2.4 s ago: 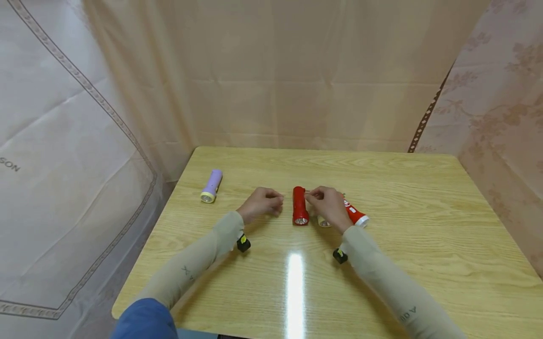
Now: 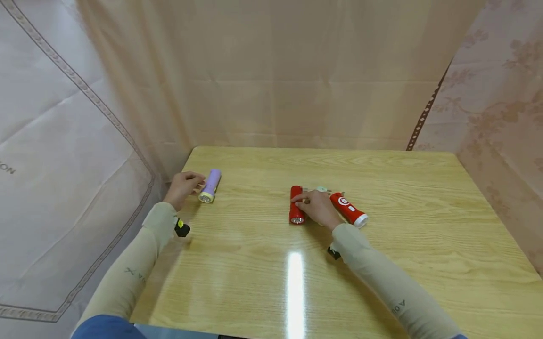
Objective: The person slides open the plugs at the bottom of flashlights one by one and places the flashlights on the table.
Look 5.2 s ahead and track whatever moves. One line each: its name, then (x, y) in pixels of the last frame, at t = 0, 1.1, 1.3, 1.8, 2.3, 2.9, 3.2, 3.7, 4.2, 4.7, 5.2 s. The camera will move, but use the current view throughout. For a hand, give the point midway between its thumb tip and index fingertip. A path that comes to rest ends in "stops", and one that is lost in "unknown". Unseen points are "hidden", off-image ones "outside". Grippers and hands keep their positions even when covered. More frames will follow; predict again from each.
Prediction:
purple flashlight with yellow rim: (210, 186) (217, 186) (219, 186) (220, 186) (223, 186) (232, 187) (234, 189) (238, 193) (246, 198) (255, 202) (259, 202)
left hand: (205, 177) (214, 185) (216, 186) (218, 188) (221, 186) (230, 188) (233, 189) (238, 192) (247, 197) (256, 201) (261, 202)

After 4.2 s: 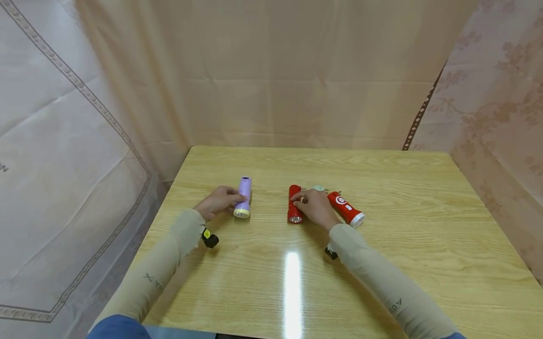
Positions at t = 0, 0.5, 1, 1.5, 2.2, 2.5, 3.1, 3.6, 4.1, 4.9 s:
purple flashlight with yellow rim: (243, 197) (252, 200) (256, 201) (258, 201) (267, 199) (268, 199) (268, 201) stops
left hand: (245, 197) (253, 200) (258, 201) (260, 201) (266, 199) (266, 197) (265, 198) (265, 197) (264, 192) (266, 191)
right hand: (293, 202) (293, 202) (293, 204) (284, 204) (268, 209) (268, 208) (270, 204) (271, 205) (269, 209) (267, 205)

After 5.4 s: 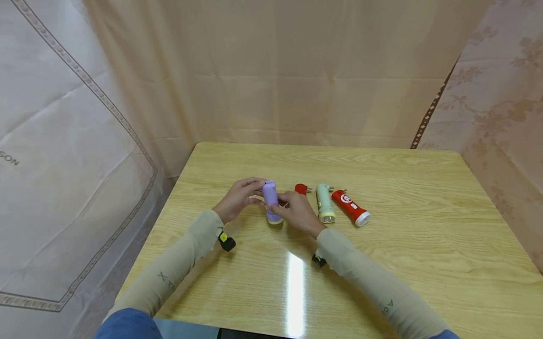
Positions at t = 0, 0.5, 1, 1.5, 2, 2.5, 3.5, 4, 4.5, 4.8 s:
right hand: (270, 203) (270, 204) (270, 211) (271, 216) (271, 208) (270, 207) (270, 203) stops

